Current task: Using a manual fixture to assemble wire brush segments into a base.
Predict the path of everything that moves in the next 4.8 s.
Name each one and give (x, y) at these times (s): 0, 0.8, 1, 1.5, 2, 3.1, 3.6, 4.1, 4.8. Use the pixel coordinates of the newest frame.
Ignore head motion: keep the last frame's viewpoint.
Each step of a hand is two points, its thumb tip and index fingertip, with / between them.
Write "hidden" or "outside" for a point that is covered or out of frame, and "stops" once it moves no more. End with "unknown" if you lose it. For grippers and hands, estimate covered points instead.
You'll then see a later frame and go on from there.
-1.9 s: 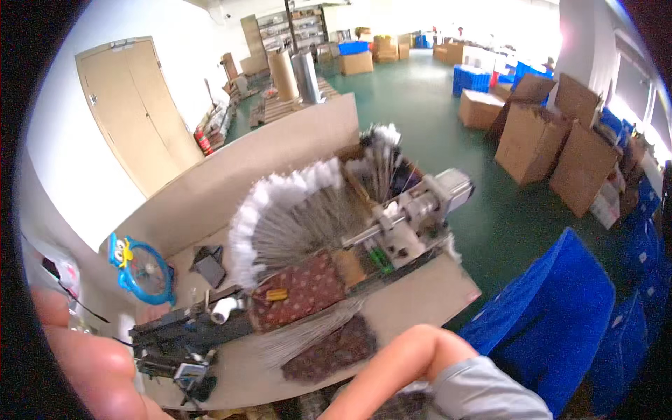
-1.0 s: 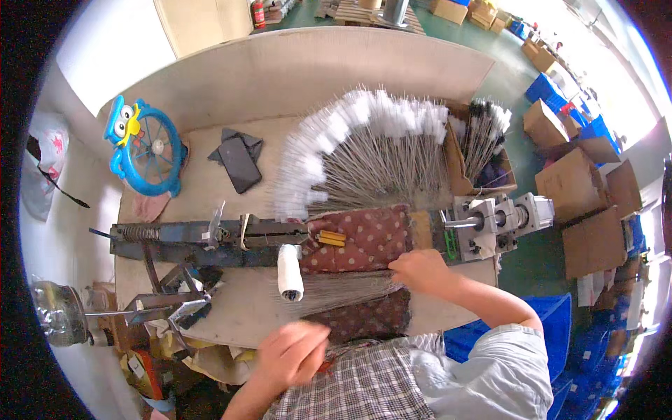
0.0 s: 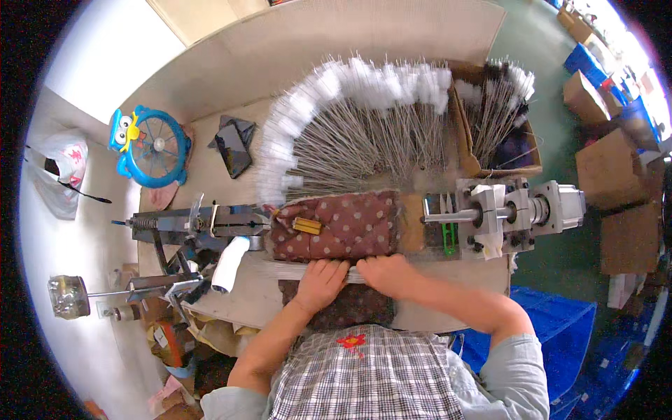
white clamp lever handle: (230, 264) (230, 264) (230, 264) (230, 264) (230, 264) (230, 264) (238, 263) (280, 256) (273, 257)
bundle of thin metal wires: (320, 272) (335, 270) (336, 270) (337, 274) stops
thin metal brush wire: hidden hidden hidden hidden hidden (342, 227) (325, 235) (313, 233) (313, 233)
left hand: (342, 281)/(346, 264) (339, 286)/(335, 275) (343, 286)/(338, 275) (326, 281)/(323, 275) (331, 287)/(329, 283) (374, 218)/(387, 213) (262, 260)/(279, 254) (299, 243)/(304, 244) (221, 305)/(223, 303)
right hand: (366, 276)/(370, 270) (382, 271)/(387, 261) (387, 260)/(392, 253) (393, 265)/(398, 259) (413, 270)/(411, 264) (419, 219)/(414, 210) (290, 226)/(292, 222) (295, 221)/(289, 211) (327, 229)/(322, 213)

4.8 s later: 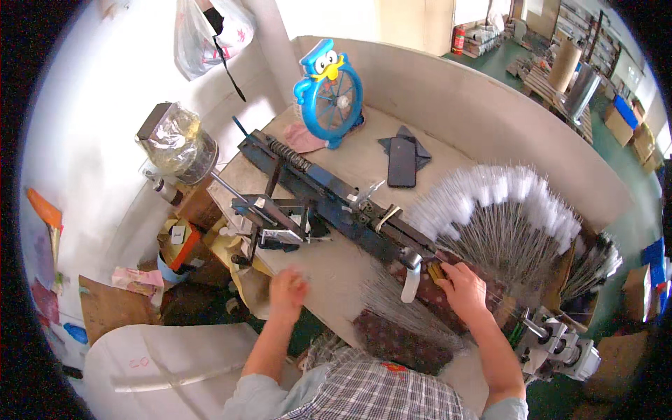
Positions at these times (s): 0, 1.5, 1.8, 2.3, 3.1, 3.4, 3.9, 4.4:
small yellow brass tool: (436, 272) (478, 280) (478, 295) (450, 272) hidden hidden (444, 265) (442, 257)
tuft of white bristles: hidden (462, 277) (468, 274) (445, 264) stops
left hand: (291, 271)/(289, 269) (455, 282)/(458, 287) (458, 281)/(461, 283) (434, 269)/(439, 279) (424, 263)/(437, 266) (435, 270)/(438, 267) stops
right hand: (441, 282)/(445, 268) (487, 289)/(489, 279) (488, 301)/(491, 290) (456, 270)/(454, 266) (441, 279)/(457, 259) (449, 280)/(456, 263) stops

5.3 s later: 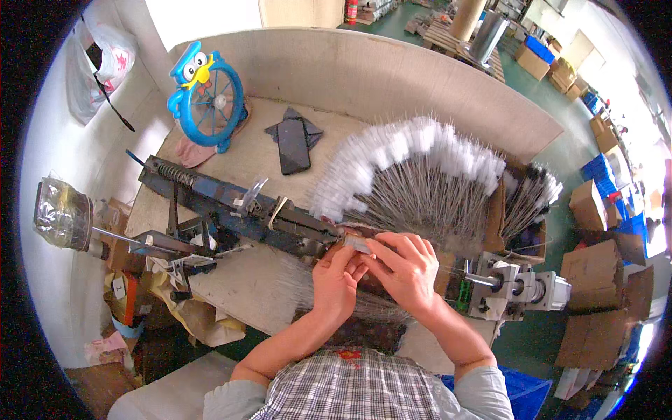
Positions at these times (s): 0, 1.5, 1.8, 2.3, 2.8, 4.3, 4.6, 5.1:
white clamp lever handle: (332, 270) (332, 270) (332, 270) (332, 270) (332, 270) (298, 263) (348, 276) (329, 267)
thin metal brush wire: (443, 269) (443, 269) (443, 269) (443, 269) (431, 282) hidden hidden hidden
thin metal brush wire: hidden hidden hidden (378, 302) hidden (423, 265) (418, 264) (411, 262)
tuft of white bristles: (357, 245) (368, 245) (368, 245) (368, 245) (391, 291) hidden hidden hidden
left hand: (347, 247)/(353, 242) (265, 267)/(276, 267) (151, 277)/(162, 281) (319, 277)/(322, 270) (343, 307)/(356, 328) (287, 256)/(306, 260) (345, 268)/(343, 277) (343, 272)/(337, 273)
right hand: (370, 261)/(374, 245) (408, 291)/(404, 280) (419, 315)/(420, 313) (430, 314)/(422, 304) (529, 294)/(524, 283) (342, 241)/(346, 239) (344, 242)/(350, 240) (370, 285)/(362, 276)

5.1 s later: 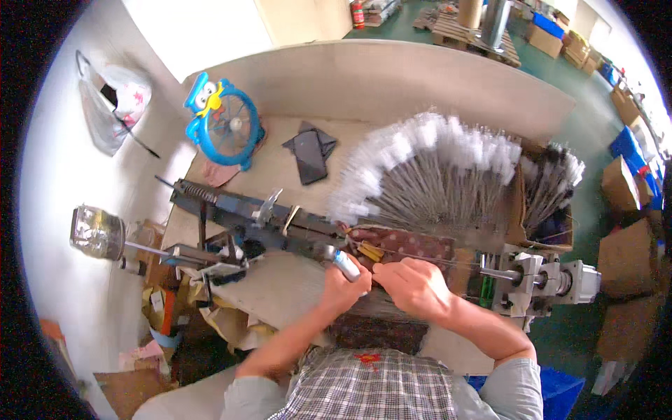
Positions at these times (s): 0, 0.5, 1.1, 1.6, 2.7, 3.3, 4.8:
small yellow brass tool: (370, 251) (379, 256) (408, 240) (420, 266) (385, 245) (384, 242) hidden
tuft of white bristles: hidden (251, 260) (367, 260) (402, 245) (367, 240) stops
left hand: (366, 272)/(360, 273) (250, 260)/(262, 264) (368, 266)/(375, 270) (400, 253)/(406, 253) (367, 246)/(375, 252) (343, 243)/(365, 240) (367, 247)/(375, 241)
right hand: (389, 283)/(379, 274) (387, 265)/(389, 255) (420, 247)/(420, 237) (433, 272)/(432, 260) (386, 243)/(386, 236) (375, 250)/(382, 242) (381, 254)/(383, 234)

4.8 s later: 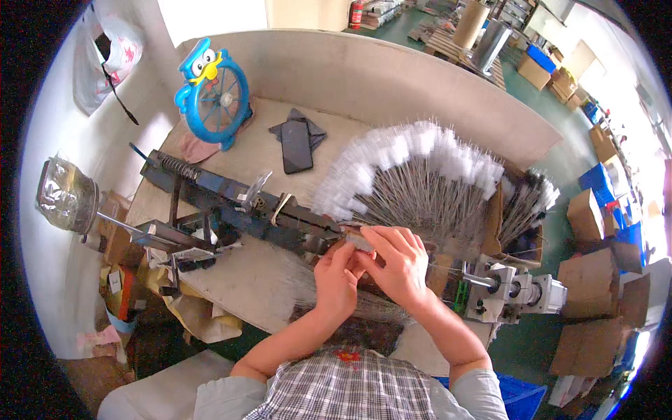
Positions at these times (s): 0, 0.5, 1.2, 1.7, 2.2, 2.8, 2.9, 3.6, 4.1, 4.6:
small yellow brass tool: hidden hidden (354, 249) (354, 249) (354, 249) (354, 249) (354, 249) (354, 249) (354, 249) (348, 267)
thin metal brush wire: (437, 267) (437, 267) (437, 267) (437, 267) (437, 267) (441, 189) (417, 218) hidden hidden hidden
thin metal brush wire: hidden hidden (333, 325) (349, 332) (379, 332) (448, 256) (441, 256) (422, 265) (449, 273) (449, 273)
tuft of white bristles: (359, 243) (372, 247) (372, 247) (372, 247) (372, 247) (442, 158) hidden hidden hidden hidden
left hand: (348, 246)/(356, 240) (317, 243)/(347, 244) (165, 275)/(178, 276) (246, 275)/(255, 271) (271, 271)/(312, 288) (425, 261)/(425, 257) (414, 259)/(414, 258) (278, 253)/(302, 268) (342, 266)/(343, 267) (255, 250)/(258, 254)
right hand: (364, 254)/(369, 234) (381, 265)/(384, 256) (360, 335)/(362, 332) (388, 344)/(384, 338) (429, 331)/(423, 320) (464, 245)/(462, 244) (453, 255)/(453, 255) (340, 238)/(345, 239) (371, 265)/(371, 259) (351, 273)/(355, 263)

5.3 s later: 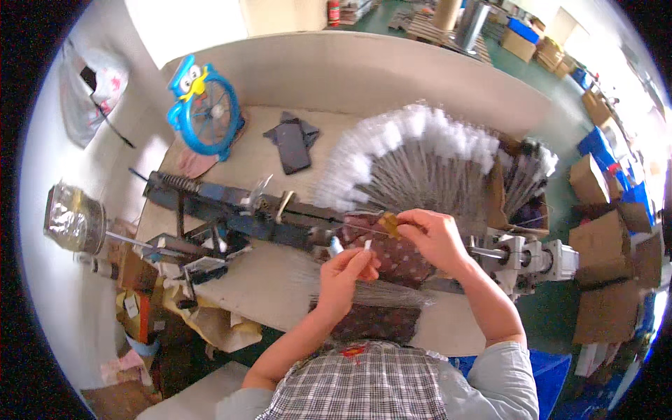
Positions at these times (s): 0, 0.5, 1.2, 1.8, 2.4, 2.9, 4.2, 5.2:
small yellow brass tool: (391, 224) (375, 220) (366, 230) hidden hidden hidden (364, 241) (364, 241)
thin metal brush wire: (378, 232) (378, 232) (378, 232) (378, 232) (378, 232) (378, 232) (378, 232) (465, 164)
tuft of white bristles: (368, 246) (366, 225) (357, 226) (361, 228) (362, 229) (371, 230) (371, 230) (444, 134)
left hand: (364, 252)/(371, 256) (354, 234)/(360, 234) (336, 229)/(354, 227) (358, 234)/(358, 237) (360, 234)/(361, 228) (330, 231)/(353, 226) (189, 288)/(199, 285) (437, 273)/(436, 257)
right hand: (403, 229)/(401, 219) (391, 226)/(390, 217) (359, 235)/(362, 219) (377, 244)/(375, 225) (379, 242)/(380, 227) (389, 244)/(392, 231) (420, 292)/(421, 289) (502, 232)/(497, 219)

